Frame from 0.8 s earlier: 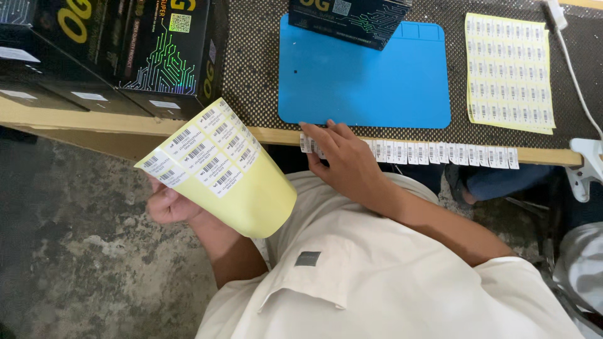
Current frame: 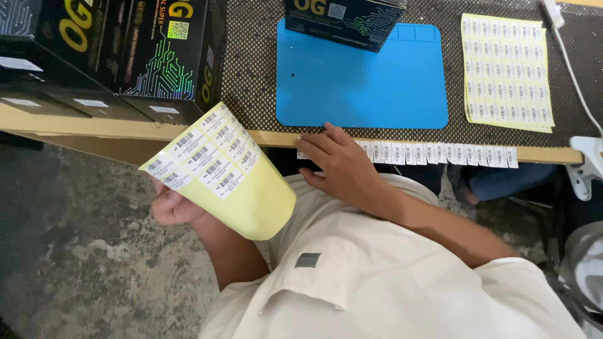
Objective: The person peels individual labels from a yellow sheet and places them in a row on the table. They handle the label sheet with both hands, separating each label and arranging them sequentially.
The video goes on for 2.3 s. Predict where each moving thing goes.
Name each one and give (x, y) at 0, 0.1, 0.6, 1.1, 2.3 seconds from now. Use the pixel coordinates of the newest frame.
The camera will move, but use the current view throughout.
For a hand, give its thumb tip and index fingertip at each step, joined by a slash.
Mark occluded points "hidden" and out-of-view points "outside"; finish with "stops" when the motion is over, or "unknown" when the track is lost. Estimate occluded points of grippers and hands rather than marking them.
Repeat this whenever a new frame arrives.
partly peeled yellow barcode label sheet: (227, 174) (227, 176) (226, 177) (376, 144) (399, 134)
left hand: (176, 193)/(153, 154) (178, 191)/(154, 152) (189, 200)/(168, 160) (350, 192)/(354, 160) (394, 189)/(366, 202)
right hand: (301, 169)/(296, 147) (303, 172)/(296, 145) (327, 182)/(315, 146) (411, 209)/(444, 122) (390, 190)/(394, 171)

